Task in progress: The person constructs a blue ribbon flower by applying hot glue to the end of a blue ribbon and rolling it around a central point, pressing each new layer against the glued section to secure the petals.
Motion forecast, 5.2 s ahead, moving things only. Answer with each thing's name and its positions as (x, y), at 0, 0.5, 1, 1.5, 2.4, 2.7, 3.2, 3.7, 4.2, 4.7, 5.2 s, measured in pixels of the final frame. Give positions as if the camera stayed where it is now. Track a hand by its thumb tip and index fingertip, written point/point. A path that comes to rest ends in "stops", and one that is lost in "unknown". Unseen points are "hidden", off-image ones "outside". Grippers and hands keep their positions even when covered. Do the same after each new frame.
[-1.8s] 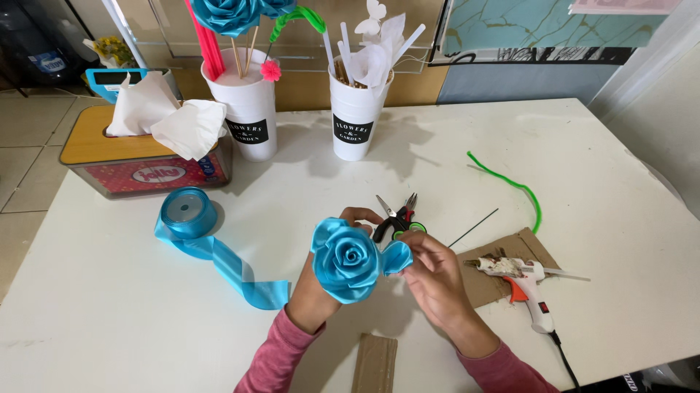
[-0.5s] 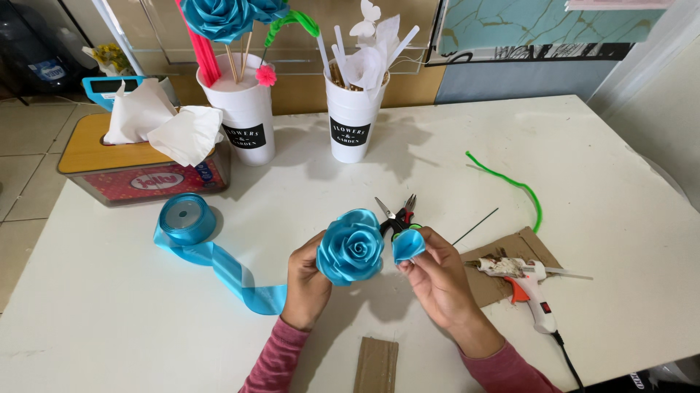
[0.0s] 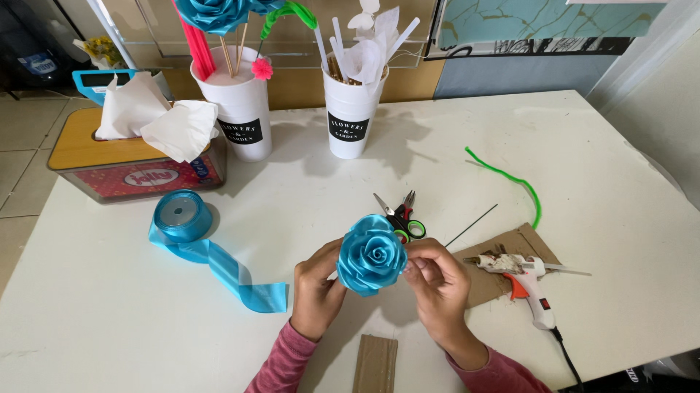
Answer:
blue ribbon rose: (372, 255) (362, 258) (352, 251) (357, 255) (339, 235) (348, 242) (349, 246) (360, 260) (378, 261) (396, 255) (377, 258)
folded blue ribbon petal: (399, 253) (396, 262) (396, 265) (395, 263) (385, 259) (389, 259) (390, 263) (398, 255) (404, 254) (418, 279) (405, 258)
left hand: (358, 261)/(362, 253) (362, 264)/(353, 278) (352, 263)/(348, 277) (359, 264)/(352, 276) (360, 257)/(369, 248) (370, 267)/(366, 259) (371, 275)/(364, 252) (362, 268)/(357, 263) (362, 268)/(360, 279) (380, 270)/(385, 279) (373, 269)/(375, 256)
right hand: (407, 264)/(402, 258) (398, 264)/(402, 256) (392, 269)/(399, 257) (396, 268)/(399, 264) (391, 264)/(393, 252) (396, 262)/(395, 250) (391, 275)/(389, 259) (399, 271)/(402, 267) (390, 274)/(391, 264) (389, 284)/(386, 277) (385, 280)/(387, 263)

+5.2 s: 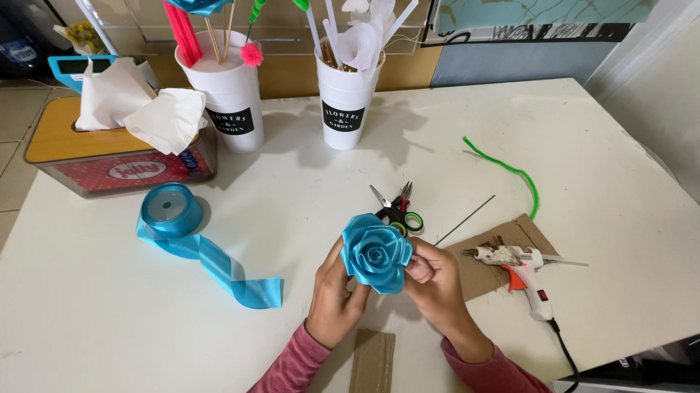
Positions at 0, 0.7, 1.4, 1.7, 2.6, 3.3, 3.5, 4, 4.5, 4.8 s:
blue ribbon rose: (374, 253) (380, 244) (380, 247) (367, 240) (378, 268) (361, 256) (364, 256) (374, 264) (376, 263) (369, 261)
folded blue ribbon petal: (404, 253) (399, 276) (399, 281) (409, 264) (411, 270) (406, 262) (397, 273) (410, 262) (410, 266) (402, 263)
left hand: (370, 265)/(373, 252) (366, 263)/(377, 265) (369, 263)/(376, 263) (355, 259)/(369, 255) (364, 266)/(372, 257) (349, 271)/(360, 264) (350, 267)/(361, 266) (375, 265)/(367, 270) (373, 265)/(366, 267) (369, 264)/(360, 267)
right hand: (383, 276)/(385, 258) (388, 291)/(379, 286) (396, 287)/(390, 256) (401, 274)/(404, 259) (395, 278)/(402, 275) (392, 273)/(407, 273) (382, 274)/(389, 273) (386, 264)/(422, 286) (383, 275)/(401, 251) (386, 281)/(396, 236)

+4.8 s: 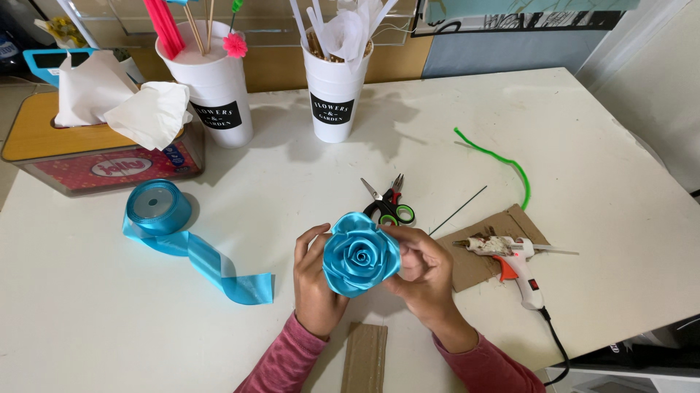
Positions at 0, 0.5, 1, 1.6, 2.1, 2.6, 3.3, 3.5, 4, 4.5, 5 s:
blue ribbon rose: (359, 255) (362, 259) (361, 259) (369, 264) stops
folded blue ribbon petal: (392, 257) (395, 259) (395, 253) (403, 256) (403, 247) (403, 240) (406, 242) stops
left hand: (358, 259)/(350, 261) (363, 259)/(354, 262) (365, 260)/(356, 255) (364, 261)/(356, 259) (361, 255)/(356, 257) (352, 254)/(353, 245) (357, 256)/(356, 228) stops
right hand: (376, 275)/(385, 229) (397, 260)/(381, 253) (375, 258)/(374, 242) (378, 254)/(381, 253) (386, 253)/(380, 236) (383, 251)/(380, 236) (387, 253)/(387, 229) (389, 250)/(387, 232) (395, 243)/(384, 230) (391, 247)/(386, 234) (388, 248)/(383, 232)

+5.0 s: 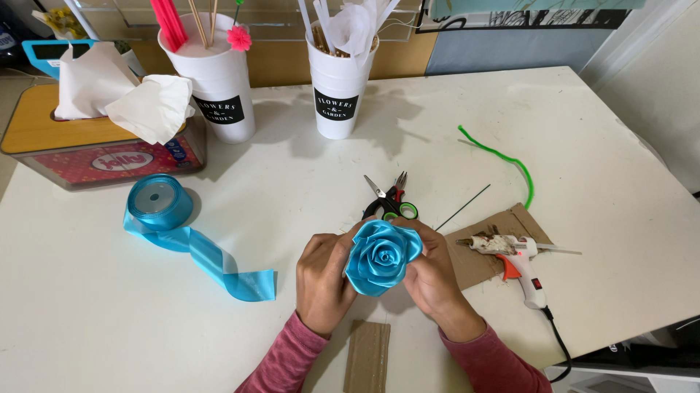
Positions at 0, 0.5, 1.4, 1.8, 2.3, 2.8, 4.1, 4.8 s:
blue ribbon rose: (380, 258) (380, 257) (374, 256) (371, 249) (373, 253) (371, 253) (280, 303) (300, 288)
folded blue ribbon petal: (412, 242) (411, 243) (404, 241) (403, 239) (408, 242) (405, 244) (373, 246) (397, 254)
white hot glue gun: (514, 254) (514, 254) (514, 254) (514, 254) (514, 254) (514, 254) (514, 254) (528, 249)
left hand: (361, 254)/(366, 222) (359, 254)/(366, 223) (361, 252)/(360, 221) (353, 247)/(359, 247) (354, 249)/(361, 221) (359, 248)/(360, 223) (356, 240)/(357, 239) (382, 253)/(379, 252)
right hand: (394, 245)/(388, 229) (393, 246)/(389, 228) (383, 246)/(382, 232) (383, 245)/(381, 228) (390, 245)/(388, 225) (393, 245)/(389, 226) (421, 332)/(415, 329) (520, 273)/(540, 270)

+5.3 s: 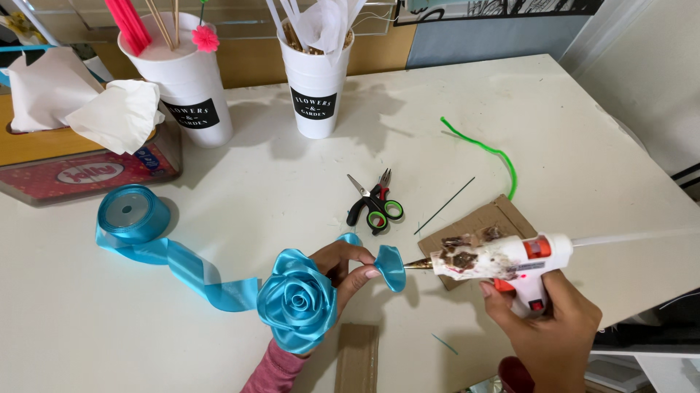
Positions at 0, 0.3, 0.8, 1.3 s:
blue ribbon rose: (296, 300) (306, 304) (311, 306) (313, 306)
white hot glue gun: (512, 264) (487, 263) stops
right hand: (488, 285)/(527, 301) (474, 284)/(509, 299) (480, 287)/(512, 307) (479, 285)/(503, 292)

